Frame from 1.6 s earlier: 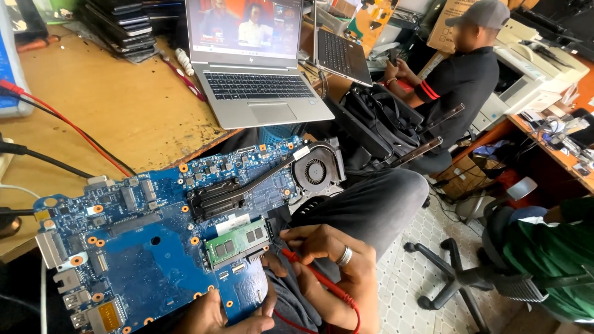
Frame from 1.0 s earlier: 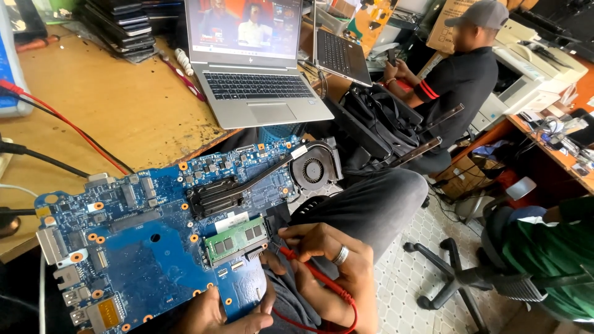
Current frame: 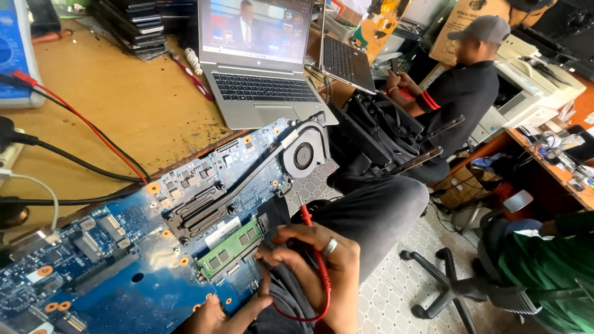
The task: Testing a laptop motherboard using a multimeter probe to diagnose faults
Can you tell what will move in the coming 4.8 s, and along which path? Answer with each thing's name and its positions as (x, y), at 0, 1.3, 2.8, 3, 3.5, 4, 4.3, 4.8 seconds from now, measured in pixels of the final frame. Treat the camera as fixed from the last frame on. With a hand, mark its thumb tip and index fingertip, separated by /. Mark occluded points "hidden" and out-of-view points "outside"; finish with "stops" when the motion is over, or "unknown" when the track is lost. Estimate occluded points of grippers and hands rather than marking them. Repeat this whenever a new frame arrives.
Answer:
blue laptop motherboard: (167, 246) (164, 216) (161, 219) (160, 219) (161, 219) (164, 217) stops
red multimeter probe: (315, 246) (334, 260) (292, 262) stops
left hand: (239, 295)/(249, 275) (264, 286)/(264, 264) (249, 274)/(229, 310) (248, 273)/(231, 307) (245, 272)/(247, 283) (247, 269)/(236, 298) (244, 270)/(223, 304) (246, 270)/(224, 306)
right hand: (276, 246)/(280, 232) (320, 247)/(323, 204) (265, 246)/(271, 246) (264, 246)/(269, 245) stops

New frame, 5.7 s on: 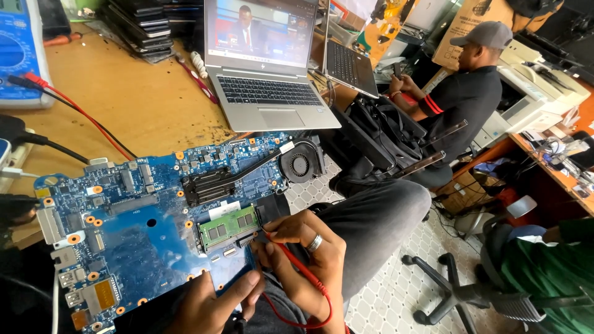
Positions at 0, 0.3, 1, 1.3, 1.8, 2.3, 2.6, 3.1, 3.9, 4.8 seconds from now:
left hand: (254, 268)/(243, 293) (253, 270)/(223, 295) (251, 270)/(216, 295) (250, 270)/(208, 297) (250, 272)/(213, 297) (251, 271)/(214, 297) (252, 272)/(218, 296) (250, 271)/(209, 296) (253, 270)/(214, 293) (251, 271)/(209, 299)

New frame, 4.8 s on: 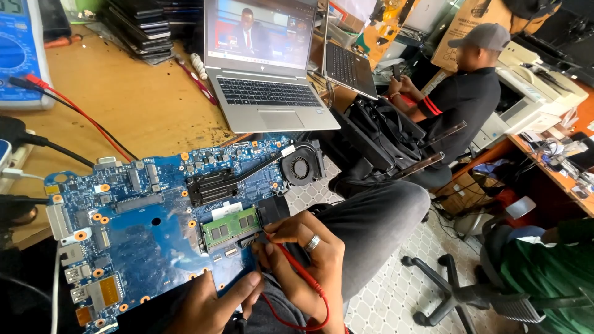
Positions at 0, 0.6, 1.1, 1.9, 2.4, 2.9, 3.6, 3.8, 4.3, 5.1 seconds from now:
left hand: (250, 272)/(208, 300) (254, 272)/(219, 300) (255, 272)/(221, 296) (254, 271)/(217, 296) (255, 273)/(208, 298) (256, 275)/(206, 298) (254, 275)/(204, 298) (255, 275)/(206, 300) (256, 272)/(217, 297) (255, 272)/(212, 297)

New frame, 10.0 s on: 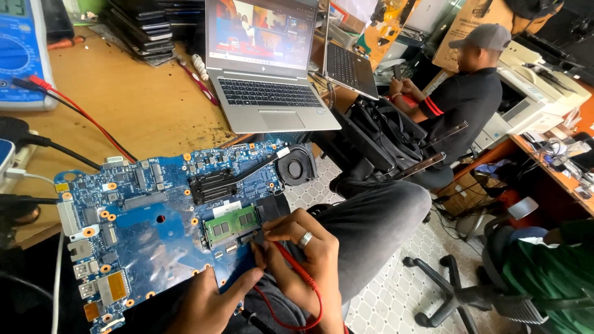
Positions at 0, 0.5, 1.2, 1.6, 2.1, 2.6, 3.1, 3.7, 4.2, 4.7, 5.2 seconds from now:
left hand: (256, 270)/(206, 292) (256, 269)/(205, 291) (256, 268)/(207, 290) (256, 268)/(209, 290) (255, 269)/(219, 296) (256, 271)/(227, 302) (256, 272)/(236, 299) (256, 272)/(231, 300) stops

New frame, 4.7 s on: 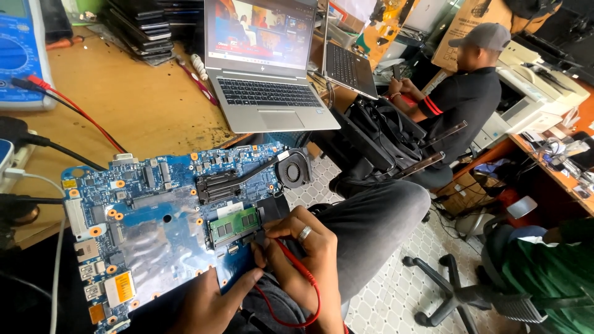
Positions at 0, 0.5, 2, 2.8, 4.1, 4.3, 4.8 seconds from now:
red multimeter probe: (290, 254) (289, 255) (298, 257) (311, 251) (314, 250) stops
left hand: (258, 270)/(228, 298) (257, 270)/(231, 300) (256, 272)/(237, 292) (260, 278)/(244, 291) (260, 277)/(261, 283) (259, 280)/(223, 302) (260, 278)/(256, 286)
right hand: (270, 239)/(268, 242) (268, 239)/(267, 243) (269, 239)/(270, 242) (277, 238)/(282, 241) stops

